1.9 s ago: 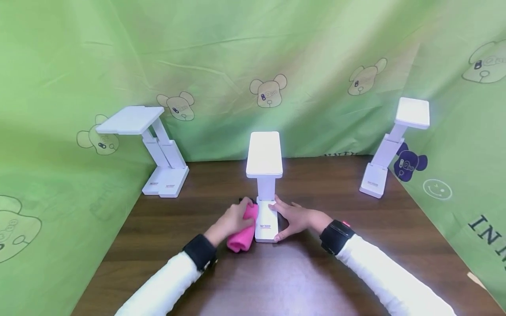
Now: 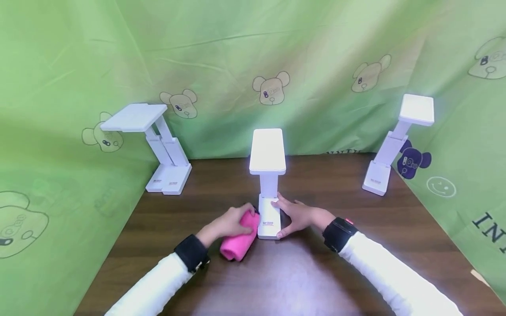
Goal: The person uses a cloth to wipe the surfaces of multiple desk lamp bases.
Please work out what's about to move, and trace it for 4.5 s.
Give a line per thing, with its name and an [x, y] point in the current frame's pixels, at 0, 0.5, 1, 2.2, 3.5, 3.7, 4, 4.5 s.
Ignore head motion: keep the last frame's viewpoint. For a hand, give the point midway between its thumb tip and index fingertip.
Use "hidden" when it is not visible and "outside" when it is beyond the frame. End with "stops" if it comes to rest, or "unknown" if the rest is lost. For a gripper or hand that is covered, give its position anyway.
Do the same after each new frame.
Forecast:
pink cloth with black trim: [241, 238] [248, 216] [245, 232] [248, 212] [287, 247] [285, 242] [250, 240] [292, 245]
left hand: [253, 226] [256, 204] [255, 219] [253, 199] [283, 251] [279, 248] [250, 247] [291, 248]

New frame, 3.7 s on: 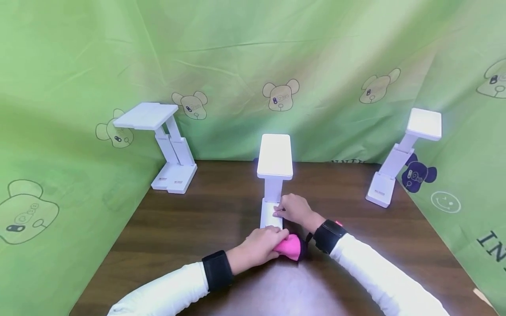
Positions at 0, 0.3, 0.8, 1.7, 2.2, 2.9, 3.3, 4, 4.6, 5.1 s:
pink cloth with black trim: [288, 247] [253, 242] [295, 249] [294, 256] [265, 251] [282, 253] [271, 253] [259, 245] [297, 247] [259, 245]
left hand: [282, 252] [253, 249] [293, 253] [292, 259] [264, 257] [279, 259] [268, 258] [258, 249] [295, 250] [257, 250]

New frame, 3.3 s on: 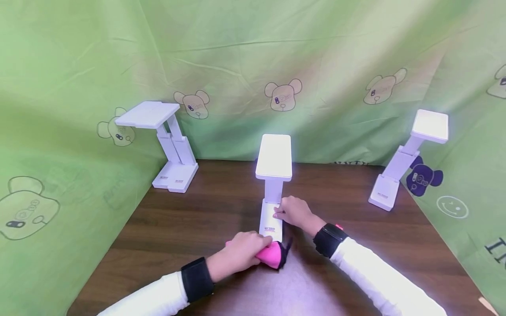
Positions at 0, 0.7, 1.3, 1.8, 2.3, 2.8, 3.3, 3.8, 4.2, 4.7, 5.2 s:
pink cloth with black trim: [270, 255] [258, 246] [297, 249] [258, 246] [286, 255] [277, 219] [301, 211] [295, 239] [293, 231] [292, 223] [294, 230]
left hand: [266, 259] [257, 251] [294, 253] [256, 251] [290, 255] [277, 208] [272, 232] [274, 236] stops
right hand: [275, 218] [276, 217] [275, 218] [276, 217] [282, 210] [284, 197] [306, 195] [286, 221] [289, 212] [287, 209] [290, 215]

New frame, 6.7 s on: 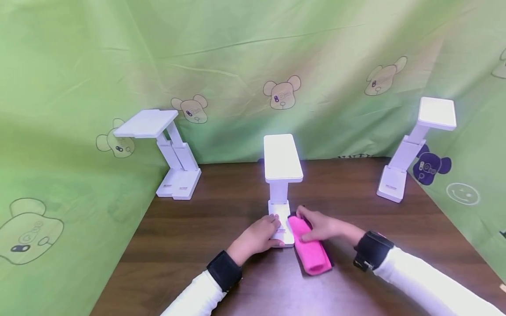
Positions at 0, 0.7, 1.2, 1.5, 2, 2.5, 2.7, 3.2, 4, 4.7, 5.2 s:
pink cloth with black trim: [309, 246] [300, 215] [328, 269] [330, 247] [328, 250] [331, 257] [331, 259] [329, 259] [329, 256] [296, 217] [252, 212]
white folding desk lamp: [279, 190] [278, 191] [279, 190] [279, 189] [271, 179] [229, 156] [208, 152] [199, 151] stops
left hand: [283, 238] [283, 240] [283, 238] [294, 240] [286, 225] [241, 200] [222, 193] [209, 188] [228, 183] [293, 196] [251, 197]
right hand: [300, 231] [296, 204] [316, 254] [326, 234] [325, 236] [327, 243] [327, 245] [325, 245] [324, 240] [302, 204] [393, 191]

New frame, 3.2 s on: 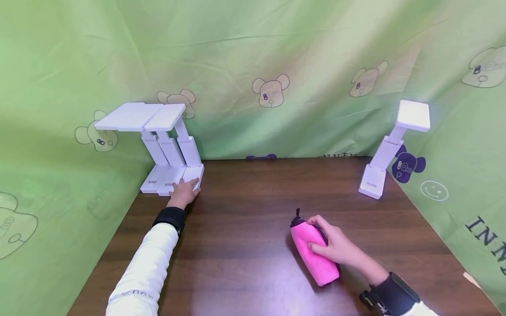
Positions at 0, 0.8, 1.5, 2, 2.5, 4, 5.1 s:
pink cloth with black trim: [314, 253] [314, 250] [283, 213] [240, 208] [238, 216] [282, 204] [273, 233]
white folding desk lamp: [387, 151] [387, 151] [387, 151] [389, 149] [383, 151] [283, 182] [282, 183]
left hand: [196, 185] [216, 180] [281, 192] [239, 194] [236, 201] [286, 208] [275, 238]
right hand: [310, 239] [309, 235] [289, 200] [374, 189] [362, 194] [291, 239] [290, 214]

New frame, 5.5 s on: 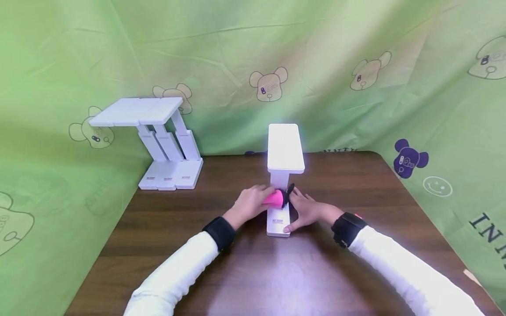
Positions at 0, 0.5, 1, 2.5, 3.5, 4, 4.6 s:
pink cloth with black trim: [274, 199] [270, 229] [279, 200] [272, 227] [272, 222] [277, 198] [251, 216]
left hand: [276, 203] [272, 231] [282, 201] [273, 230] [278, 225] [279, 199] [257, 207]

